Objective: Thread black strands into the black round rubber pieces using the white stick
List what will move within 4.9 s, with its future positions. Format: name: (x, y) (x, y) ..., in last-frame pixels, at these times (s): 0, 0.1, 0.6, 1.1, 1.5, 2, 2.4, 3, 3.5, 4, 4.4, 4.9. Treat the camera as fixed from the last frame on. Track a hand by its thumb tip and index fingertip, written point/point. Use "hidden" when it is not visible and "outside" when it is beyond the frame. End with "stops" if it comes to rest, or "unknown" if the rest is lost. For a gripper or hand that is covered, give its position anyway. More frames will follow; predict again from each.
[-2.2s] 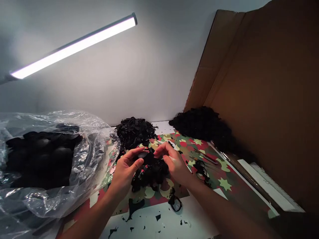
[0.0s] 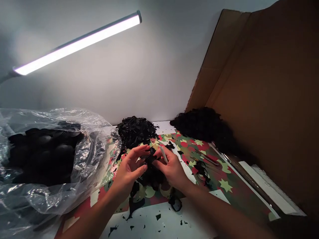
white stick: (163, 155) (161, 159) (155, 171) (150, 187) (146, 182) (154, 150) (164, 149) (157, 159) (149, 181) (187, 144) (181, 166) (178, 178)
black round rubber piece: (149, 160) (150, 159) (147, 161) (145, 166) (145, 168) (145, 166) (144, 163) (144, 163) (145, 169) (142, 163) (145, 163) (145, 164)
left hand: (148, 163)/(146, 147) (149, 162)/(147, 150) (146, 165)/(148, 156) (145, 168)/(149, 167) (147, 168)/(149, 170) (146, 167)/(145, 166) (148, 163)/(146, 163) (150, 167)/(148, 168) (149, 171)/(151, 172) (148, 166)/(146, 164) stops
right hand: (151, 159)/(154, 158) (154, 161)/(155, 160) (154, 160)/(152, 157) (150, 167)/(152, 171) (148, 167)/(154, 172) (163, 152)/(163, 155) (157, 151)/(156, 154) (153, 159)/(148, 162) (149, 168)/(149, 171) (181, 137)/(167, 151) (156, 163)/(160, 167) (154, 166)/(152, 170)

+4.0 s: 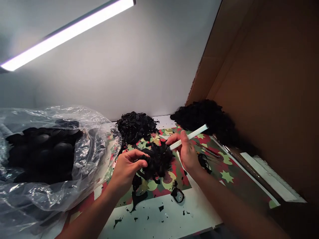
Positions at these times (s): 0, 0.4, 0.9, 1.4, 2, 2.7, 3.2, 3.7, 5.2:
white stick: (188, 137) (182, 160) (180, 172) (174, 148) (173, 143) (171, 142) (184, 161) (180, 169) (181, 165)
left hand: (149, 161)/(148, 159) (149, 159)/(146, 159) (149, 159)/(146, 159) (148, 159)/(147, 153) (151, 159)/(149, 151) (149, 158)/(149, 157) (150, 159)/(148, 160) (150, 159)/(148, 162) (149, 158)/(147, 159)
right hand: (182, 131)/(168, 145) (157, 158)/(161, 162) (155, 161)/(153, 165) (159, 149)/(157, 156) (155, 151)/(158, 159) (156, 150)/(159, 159) (158, 156)/(159, 158) (156, 163)/(156, 165) (156, 160)/(157, 162)

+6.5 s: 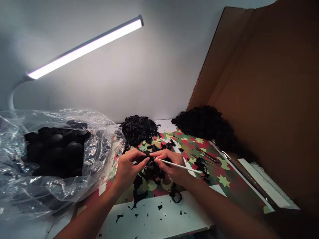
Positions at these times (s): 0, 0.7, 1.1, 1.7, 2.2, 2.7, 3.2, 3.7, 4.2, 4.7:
white stick: (178, 166) (173, 168) (170, 167) (188, 139) (160, 166) (154, 154) (167, 142) (164, 150) (161, 156) (168, 144)
black round rubber piece: hidden hidden hidden hidden (150, 159) (144, 142) (138, 143) (139, 146) (139, 148) (139, 146)
left hand: (148, 157)/(147, 159) (147, 157)/(146, 160) (148, 156)/(147, 158) (76, 134)/(76, 125) (143, 170)/(149, 160) (146, 146)/(142, 140) (142, 143)/(140, 137) (145, 148)/(139, 144) (145, 150)/(140, 142) (144, 148)/(139, 137)
right hand: (156, 159)/(157, 162) (154, 158)/(153, 161) (155, 155)/(151, 154) (180, 131)/(176, 134) (153, 164)/(148, 153) (152, 144)/(149, 135) (154, 132)/(147, 129) (149, 145)/(149, 147) (147, 148)/(146, 150) (156, 139)/(156, 142)

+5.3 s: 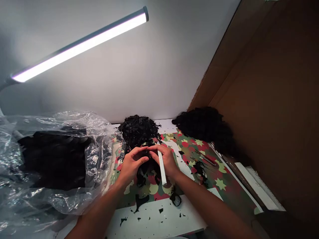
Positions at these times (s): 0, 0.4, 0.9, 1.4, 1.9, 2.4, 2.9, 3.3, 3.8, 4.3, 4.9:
white stick: (162, 167) (163, 168) (168, 165) (158, 173) (171, 154) (168, 167) (166, 170) (170, 156) (166, 164) (167, 164) (157, 173)
left hand: (148, 157)/(148, 147) (151, 161)/(148, 151) (146, 155)/(145, 153) (148, 157)/(148, 156) (147, 156)/(145, 155) (147, 157)/(146, 156) (147, 158)/(146, 157) (149, 160)/(147, 159) (148, 160)/(147, 159) (148, 159)/(147, 158) (147, 157)/(146, 156)
right hand: (150, 152)/(147, 150) (148, 155)/(145, 150) (149, 152)/(146, 150) (150, 155)/(148, 159) (161, 141)/(156, 140) (151, 160)/(150, 161) (149, 159)/(148, 161) (153, 152)/(154, 156) (148, 160)/(149, 164) (148, 160)/(150, 164) (146, 156)/(143, 160)

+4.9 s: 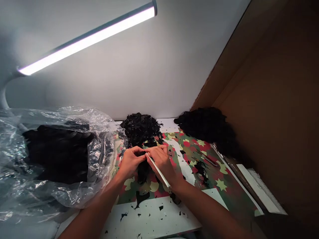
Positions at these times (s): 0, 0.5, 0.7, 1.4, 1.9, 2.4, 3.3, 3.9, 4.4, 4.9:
white stick: (159, 171) (167, 159) (167, 157) (167, 164) (170, 153) (172, 162) (164, 176) (169, 167) (166, 171) (171, 153)
left hand: (149, 155)/(148, 154) (151, 155)/(148, 155) (152, 157)/(149, 157) (149, 159)/(147, 159) (150, 156)/(149, 152) (149, 154)/(147, 147) (148, 155)/(146, 152) (147, 154)/(145, 156) (147, 154)/(145, 157) (148, 152)/(148, 145)
right hand: (148, 154)/(145, 157) (148, 154)/(148, 159) (154, 146)/(152, 149) (148, 158)/(150, 163) (156, 145)/(156, 149) (153, 152)/(154, 155) (151, 156)/(148, 159) (151, 158)/(149, 159) (151, 157)/(148, 160) (156, 147)/(156, 150)

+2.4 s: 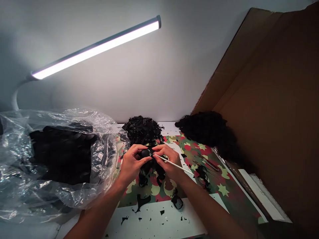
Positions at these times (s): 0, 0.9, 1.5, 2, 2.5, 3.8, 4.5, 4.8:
white stick: (173, 165) (166, 179) (170, 170) (167, 174) (172, 156) (171, 160) (178, 145) (178, 152)
left hand: (151, 157)/(148, 150) (150, 157)/(147, 155) (149, 157)/(146, 159) (149, 157)/(146, 160) (150, 155)/(150, 148) (152, 159)/(149, 157) (147, 155)/(141, 149) (146, 150)/(145, 145)
right hand: (155, 155)/(156, 158) (153, 159)/(149, 162) (153, 160)/(151, 162) (153, 159)/(150, 163) (157, 150)/(157, 153) (155, 152)/(153, 156) (167, 142)/(169, 148) (159, 149)/(160, 153)

